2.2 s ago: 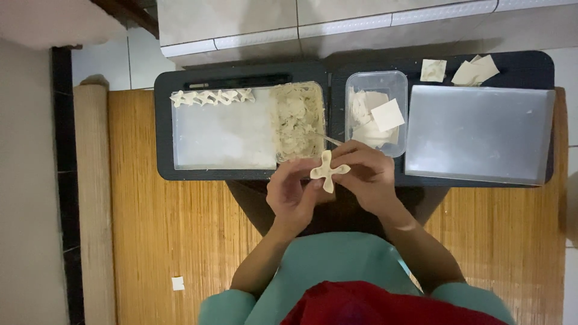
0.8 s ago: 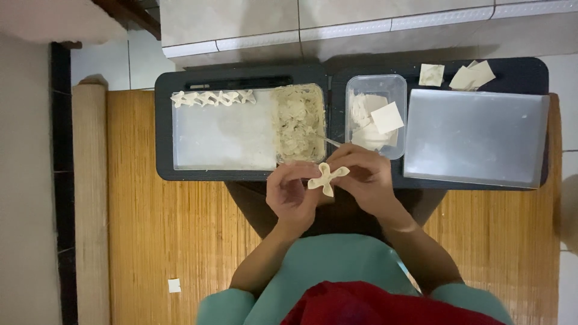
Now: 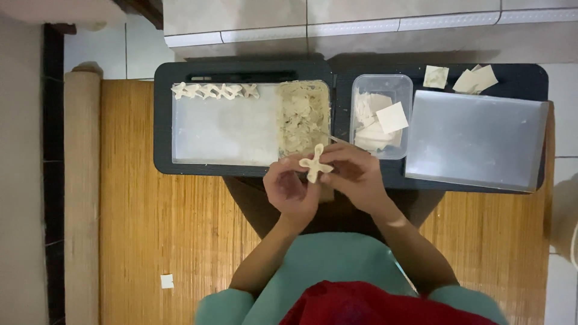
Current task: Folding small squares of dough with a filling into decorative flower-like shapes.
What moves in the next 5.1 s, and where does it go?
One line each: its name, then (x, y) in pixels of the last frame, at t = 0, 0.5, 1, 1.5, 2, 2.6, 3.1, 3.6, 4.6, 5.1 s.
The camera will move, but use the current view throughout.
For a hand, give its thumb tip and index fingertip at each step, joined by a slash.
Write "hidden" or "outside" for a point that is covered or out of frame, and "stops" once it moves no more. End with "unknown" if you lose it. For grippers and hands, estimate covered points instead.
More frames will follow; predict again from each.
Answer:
flower-shaped folded dumpling: (316, 165) (324, 171) (323, 176) (311, 174) (309, 174) (295, 169) (278, 165) (268, 158) (263, 95) (266, 89)
left hand: (321, 169)/(288, 158) (319, 177)/(289, 157) (317, 180)/(287, 165) (307, 177)/(273, 160) (304, 178)/(268, 160) (295, 170)/(269, 157) (281, 165)/(261, 156) (272, 160)/(251, 151) (261, 159)/(240, 141) (256, 165)/(246, 150)
right hand: (319, 177)/(318, 158) (327, 172)/(324, 162) (324, 174)/(323, 167) (314, 171)/(311, 165) (312, 172)/(309, 166) (301, 163)/(297, 162) (284, 160)/(277, 160) (275, 154)/(266, 156) (264, 95)/(260, 95) (271, 79)/(265, 84)

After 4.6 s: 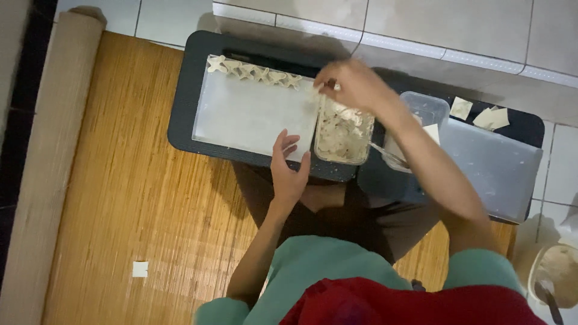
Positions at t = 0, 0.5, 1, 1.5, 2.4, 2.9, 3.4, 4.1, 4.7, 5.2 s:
flower-shaped folded dumpling: (321, 88) (311, 84) (310, 84) (310, 87) (305, 87) (301, 84) stops
left hand: (306, 152)/(286, 130) (295, 158)/(286, 140) (293, 159)/(284, 142) (300, 130)/(290, 112) (298, 105)/(286, 89) (299, 103)/(282, 88) (298, 105)/(278, 85) (295, 105)/(279, 88) (295, 126)/(287, 108) (331, 139)/(319, 118)
right hand: (320, 89)/(314, 88) (318, 76)/(308, 79) (313, 82)/(314, 80) (316, 82)/(313, 83) (313, 81)/(312, 88) (308, 80)/(311, 85) (300, 83)/(306, 84) (328, 66)/(328, 69) (421, 137)/(418, 128) (423, 153)/(435, 145)

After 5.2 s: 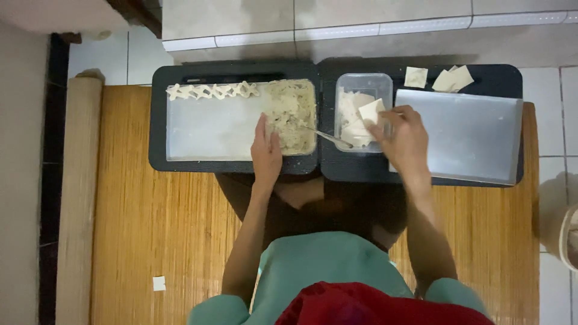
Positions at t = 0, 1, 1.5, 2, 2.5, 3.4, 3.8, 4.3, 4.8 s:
square dough wrapper: (372, 113) (361, 118) (365, 117) (372, 127) (269, 147) (258, 144) stops
metal fork: (325, 135) (325, 135) (325, 135) (325, 135) (325, 135) (322, 106) (323, 116) (319, 129) (326, 116)
left hand: (274, 132)/(262, 115) (275, 147)/(257, 129) (276, 163)/(260, 145) (289, 165)/(294, 153) (265, 145)/(269, 130) (252, 145)/(251, 127) stops
right hand: (369, 127)/(381, 117) (355, 130)/(364, 111) (355, 125)/(369, 107) (365, 124)/(363, 121) (324, 149)/(319, 134) (337, 110)/(327, 110) (336, 121)/(328, 126) (329, 127)/(326, 132) (341, 116)/(337, 118)

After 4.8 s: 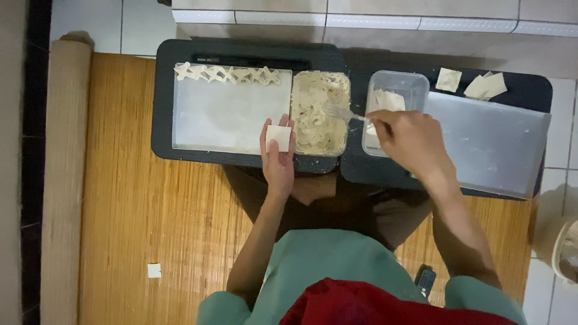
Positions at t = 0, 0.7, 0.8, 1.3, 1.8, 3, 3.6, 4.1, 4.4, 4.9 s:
square dough wrapper: (278, 138) (278, 138) (278, 138) (275, 140) (301, 129) (296, 129) (292, 130) (299, 134) (300, 144) (311, 170)
metal fork: (359, 117) (345, 118) (344, 117) (352, 105) (352, 131) (345, 143) (352, 138) (344, 142) (358, 140) (357, 155)
left hand: (272, 140)/(268, 120) (273, 140)/(269, 119) (273, 139)/(268, 119) (269, 142)/(264, 121) (283, 126)/(296, 106) (279, 128)/(290, 107) (275, 130)/(284, 108) (281, 133)/(293, 109) (286, 132)/(303, 125) (312, 150)/(318, 175)
right hand: (379, 121)/(372, 121) (351, 120)/(349, 121) (350, 119)/(349, 120) (372, 112)/(361, 111) (372, 133)/(359, 126) (368, 145)/(358, 145) (375, 143)/(367, 140) (368, 144)/(356, 142) (385, 142)/(374, 143) (380, 154)/(368, 150)

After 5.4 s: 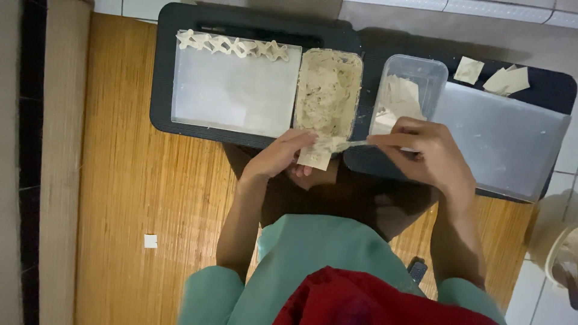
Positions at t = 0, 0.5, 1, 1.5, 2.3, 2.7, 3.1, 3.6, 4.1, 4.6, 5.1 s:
square dough wrapper: (315, 154) (308, 133) (282, 129) (284, 130) (299, 127) (295, 123) (290, 117) (300, 113) (295, 106) stops
metal fork: (358, 143) (394, 107) (363, 109) (351, 111) (342, 127) (352, 132) (347, 136) (364, 121) (343, 133) (344, 131) (340, 135)
left hand: (317, 135)/(315, 158) (294, 123)/(317, 116) (264, 125)/(282, 109) (267, 128)/(284, 111) (283, 123)/(300, 106) (281, 121)/(292, 100) (279, 123)/(277, 92) (281, 118)/(288, 98) (275, 114)/(277, 92) (276, 116)/(276, 96) (273, 120)/(272, 102)
right hand: (378, 145)/(366, 140) (412, 120)/(404, 109) (376, 112)/(374, 113) (362, 110)/(359, 111) (368, 131)/(353, 127) (383, 137)/(369, 133) (374, 139)/(363, 140) (396, 126)/(383, 126) (374, 142)/(357, 139) (371, 138)/(359, 139) (372, 142)/(354, 141)

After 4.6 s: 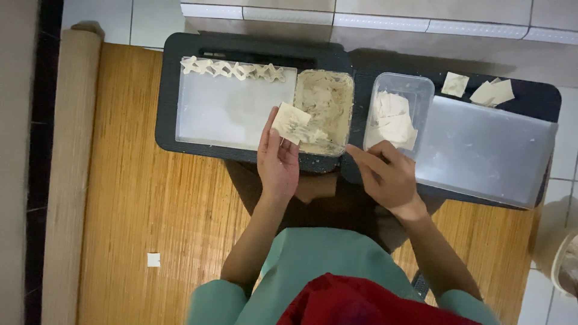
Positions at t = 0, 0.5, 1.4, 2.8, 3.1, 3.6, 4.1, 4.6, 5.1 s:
square dough wrapper: (291, 123) (288, 122) (318, 142) (288, 126) (303, 126) (320, 123) (312, 115) (305, 116) (303, 123)
metal fork: (336, 144) (333, 148) (373, 149) (337, 142) (360, 135) (380, 127) (354, 137) (359, 130) (379, 131)
left hand: (273, 133)/(273, 114) (270, 136)/(270, 119) (298, 141)/(306, 126) (270, 134)/(271, 112) (269, 129)/(287, 110) (299, 122)/(308, 117) (292, 118)/(301, 108) (285, 122)/(293, 109) (284, 126)/(292, 114)
right hand: (362, 150)/(351, 151) (362, 153)/(345, 153) (400, 150)/(390, 152) (361, 147)/(350, 142) (386, 142)/(376, 138) (408, 128)/(398, 130) (383, 141)/(372, 142) (383, 135)/(374, 135) (402, 139)/(392, 133)

